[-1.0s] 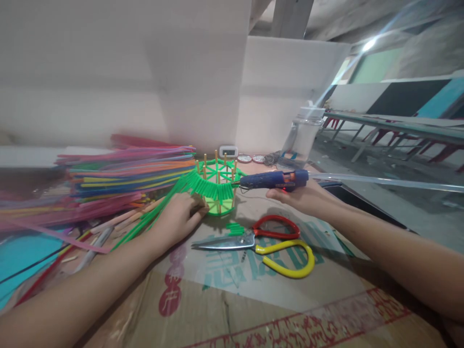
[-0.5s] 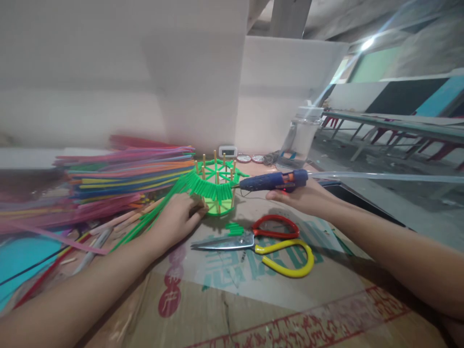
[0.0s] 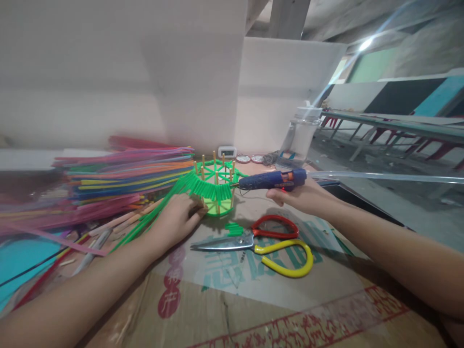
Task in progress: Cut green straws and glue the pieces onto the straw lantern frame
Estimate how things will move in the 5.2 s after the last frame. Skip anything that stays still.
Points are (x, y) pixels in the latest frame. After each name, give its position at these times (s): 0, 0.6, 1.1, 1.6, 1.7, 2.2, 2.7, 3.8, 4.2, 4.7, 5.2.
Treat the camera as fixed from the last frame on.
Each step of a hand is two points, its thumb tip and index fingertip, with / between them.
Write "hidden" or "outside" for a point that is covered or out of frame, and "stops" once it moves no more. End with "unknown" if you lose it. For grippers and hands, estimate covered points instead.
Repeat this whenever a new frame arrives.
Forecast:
right hand: (260, 193)/(270, 201) (259, 193)/(267, 198) (257, 196)/(249, 182) unknown

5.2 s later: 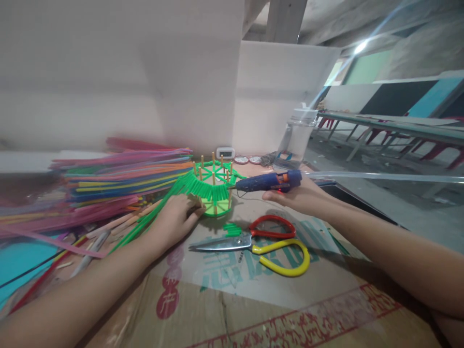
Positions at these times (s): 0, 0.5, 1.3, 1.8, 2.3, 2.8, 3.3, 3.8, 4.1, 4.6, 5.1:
blue hot glue gun: (270, 182) (270, 181) (270, 182) (283, 154) (245, 160) stops
right hand: (255, 197)/(245, 179) (252, 195)/(245, 178) (255, 196)/(247, 181) (272, 165)/(270, 181) (240, 168)/(245, 169) (258, 181)/(262, 184) (236, 231)/(235, 237) (235, 230)/(237, 235) (240, 221)/(235, 222) (236, 232)/(234, 235) (240, 224)/(235, 226)

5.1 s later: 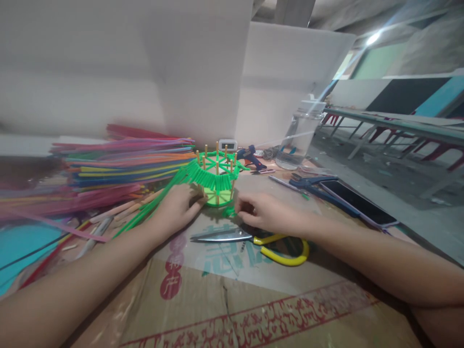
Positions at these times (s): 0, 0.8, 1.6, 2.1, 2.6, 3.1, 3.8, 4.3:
short green straw piece: hidden (237, 210) (238, 191) (236, 178) stops
right hand: (242, 215)/(237, 216) (237, 207)/(241, 211) (240, 194)/(240, 204) (236, 181)/(239, 192) (233, 181)/(236, 190) (229, 181)/(234, 193) (229, 183)/(236, 194) (226, 184)/(234, 196)

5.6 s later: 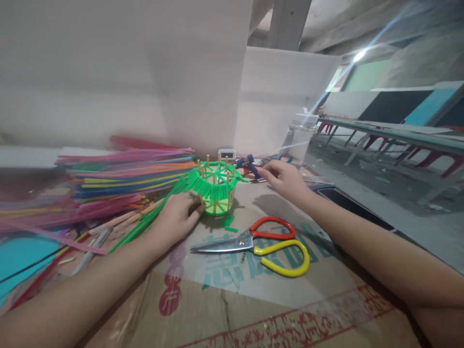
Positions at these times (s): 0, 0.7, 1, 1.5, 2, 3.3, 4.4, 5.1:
blue hot glue gun: (249, 163) (250, 155) (275, 153) (273, 184) (271, 185) (272, 189) (281, 159) (245, 164)
right hand: (258, 172)/(261, 175) (244, 166)/(245, 168) (263, 165)/(262, 165) (263, 197)/(263, 204) (260, 196)/(271, 206) (258, 199)/(256, 196) (272, 167)/(269, 173) (242, 175)/(246, 170)

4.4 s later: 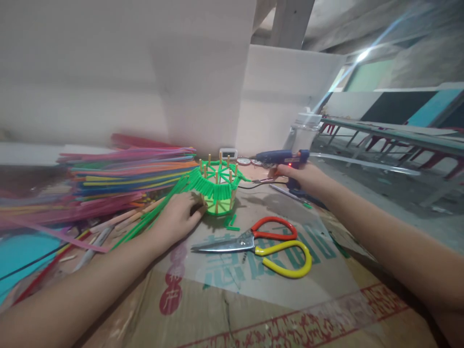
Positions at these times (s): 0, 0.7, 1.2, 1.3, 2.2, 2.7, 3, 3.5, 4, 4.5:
blue hot glue gun: (283, 159) (247, 163) stops
short green straw piece: hidden hidden hidden hidden (249, 186) (241, 186) (239, 187) stops
right hand: (274, 166)/(270, 173) (243, 174)/(247, 169) (245, 213)/(249, 215) (238, 227)/(238, 227) (249, 190)/(251, 199) (244, 189)/(248, 203) (241, 192)/(245, 206) (237, 194)/(244, 211) (242, 192)/(243, 192) (238, 200)/(232, 188)

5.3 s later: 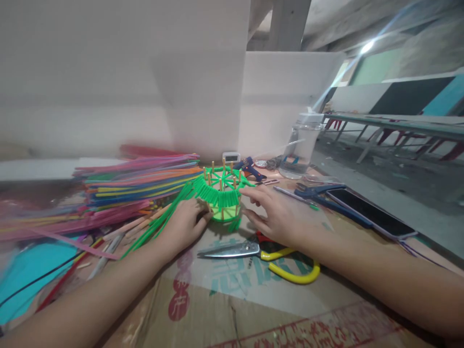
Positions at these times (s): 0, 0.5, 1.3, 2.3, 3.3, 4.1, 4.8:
right hand: (246, 211)/(239, 195) (245, 213)/(239, 200) (246, 211)/(238, 197) (242, 215)/(241, 203) (241, 208)/(236, 199) (244, 206)/(236, 200) (256, 181)/(260, 187)

